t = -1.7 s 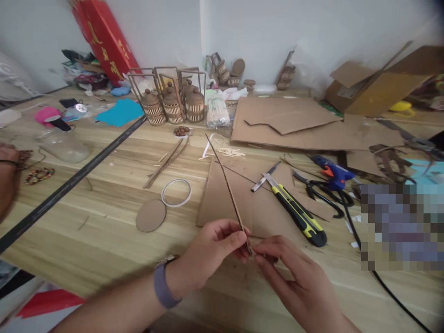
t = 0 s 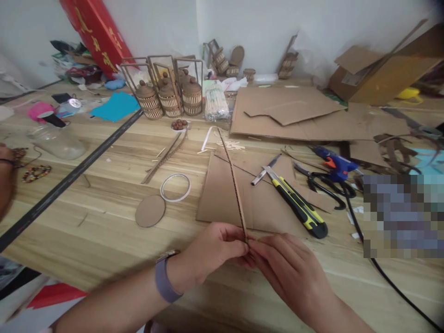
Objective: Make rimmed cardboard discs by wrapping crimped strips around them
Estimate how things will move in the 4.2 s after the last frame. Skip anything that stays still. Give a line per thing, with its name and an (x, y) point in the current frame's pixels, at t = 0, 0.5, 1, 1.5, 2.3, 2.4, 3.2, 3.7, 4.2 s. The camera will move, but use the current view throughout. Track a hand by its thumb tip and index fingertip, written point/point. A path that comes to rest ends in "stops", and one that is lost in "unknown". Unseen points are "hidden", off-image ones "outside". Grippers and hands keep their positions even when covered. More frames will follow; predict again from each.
narrow corrugated cardboard strip: (235, 188) (233, 186) (232, 191) (249, 179) (250, 183) (250, 184) (253, 186) (250, 183) (253, 188)
left hand: (255, 252)/(261, 253) (253, 254)/(263, 255) (252, 254)/(257, 254) (251, 254)/(264, 258) (250, 249)/(252, 259) (249, 249)/(250, 260) (245, 249)/(248, 257) (247, 247)/(261, 253) (248, 248)/(263, 257)
right hand: (255, 253)/(247, 247) (253, 252)/(246, 250) (254, 246)/(246, 249) (253, 244)/(247, 253) (252, 241)/(251, 254) stops

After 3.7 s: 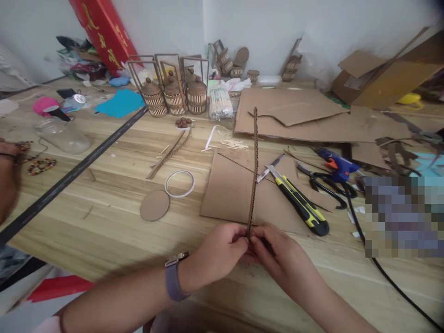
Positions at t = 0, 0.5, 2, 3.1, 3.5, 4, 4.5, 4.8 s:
narrow corrugated cardboard strip: (255, 180) (257, 185) (263, 192) (254, 207) (254, 204) (261, 209) (260, 210) (257, 211)
left hand: (251, 242)/(264, 249) (252, 244)/(266, 251) (251, 242)/(248, 258) (252, 251)/(255, 266) (260, 243)/(256, 253) (254, 246)/(256, 258) (257, 240)/(253, 251) (253, 243)/(252, 254)
right hand: (255, 236)/(253, 249) (255, 236)/(253, 247) (260, 236)/(261, 251) (271, 238)/(266, 247) (268, 244)/(261, 244) (274, 242)/(265, 244) (265, 244)/(259, 243) (268, 242)/(261, 243)

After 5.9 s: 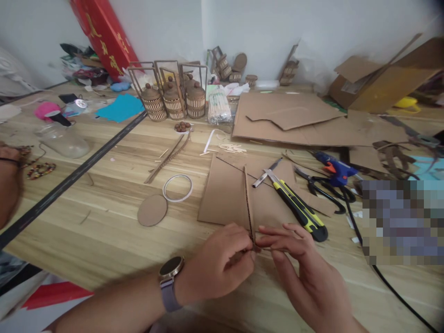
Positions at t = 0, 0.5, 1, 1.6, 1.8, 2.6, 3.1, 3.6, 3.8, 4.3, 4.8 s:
narrow corrugated cardboard strip: (251, 221) (254, 222) (256, 224) (250, 225) (254, 228) (251, 229) (253, 231) (250, 232) (250, 233) (253, 234) (253, 237)
left hand: (253, 252)/(247, 265) (253, 247)/(246, 256) (253, 250)/(247, 262) (243, 243)/(244, 254) (249, 248)/(250, 260) (247, 248)/(246, 257) (253, 247)/(248, 256) (248, 245)/(245, 252) (246, 248)/(245, 254) (252, 246)/(246, 254) (247, 252)/(244, 260)
right hand: (273, 249)/(265, 248) (262, 252)/(258, 254) (269, 247)/(265, 250) (266, 249)/(258, 247) (275, 246)/(263, 245) (259, 250)/(257, 252) (264, 249)/(263, 251) (263, 250)/(260, 252) (267, 248)/(265, 248) (260, 252)/(262, 254) (267, 247)/(263, 248)

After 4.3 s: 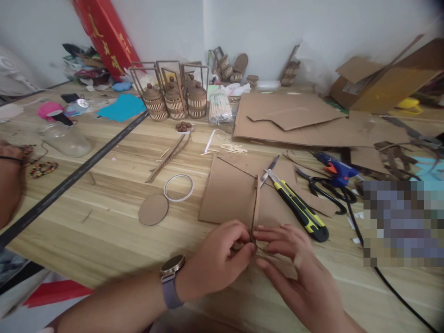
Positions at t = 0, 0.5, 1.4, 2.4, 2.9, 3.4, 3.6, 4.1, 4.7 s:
left hand: (253, 245)/(247, 253) (248, 252)/(246, 259) (251, 252)/(248, 259) (250, 254)/(246, 260) (251, 250)/(249, 259) (254, 254)/(248, 261) (257, 251)/(250, 255) (250, 249)/(248, 258) (252, 248)/(248, 256)
right hand: (261, 252)/(263, 254) (268, 247)/(264, 248) (270, 248)/(264, 247) (269, 247)/(263, 246) (261, 253)/(259, 255) (268, 249)/(264, 251) (267, 252)/(264, 255) (267, 249)/(262, 250) (262, 251)/(259, 252)

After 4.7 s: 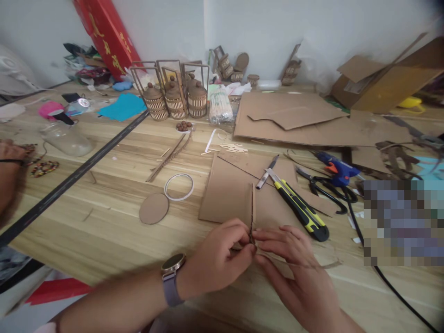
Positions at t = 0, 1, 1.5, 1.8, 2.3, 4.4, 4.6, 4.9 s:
narrow corrugated cardboard strip: (253, 241) (253, 241) (253, 242) (253, 242) (254, 242) (259, 248) (259, 246) (263, 246)
right hand: (262, 250)/(259, 251) (263, 250)/(261, 252) (270, 248)/(267, 250) (266, 252)/(263, 254) (271, 248)/(265, 248) (274, 245)/(272, 249) stops

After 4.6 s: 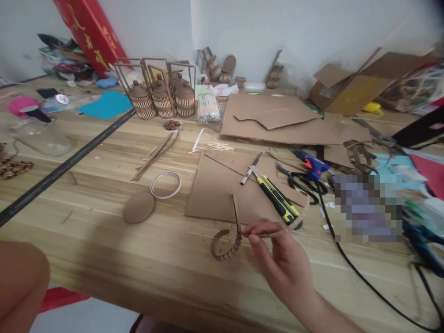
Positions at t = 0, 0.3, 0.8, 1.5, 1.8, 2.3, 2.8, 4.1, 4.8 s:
narrow corrugated cardboard strip: (239, 236) (243, 235) (247, 233) (244, 230) (242, 226) (243, 229) (245, 234) (240, 230) (241, 231)
right hand: (253, 234)/(251, 238) (253, 233)/(251, 236) (261, 236)/(261, 238) (268, 225)/(264, 229) (264, 227)/(260, 229) (249, 231)/(240, 219) (252, 233)/(247, 235) (251, 235)/(243, 238) (252, 236)/(244, 240)

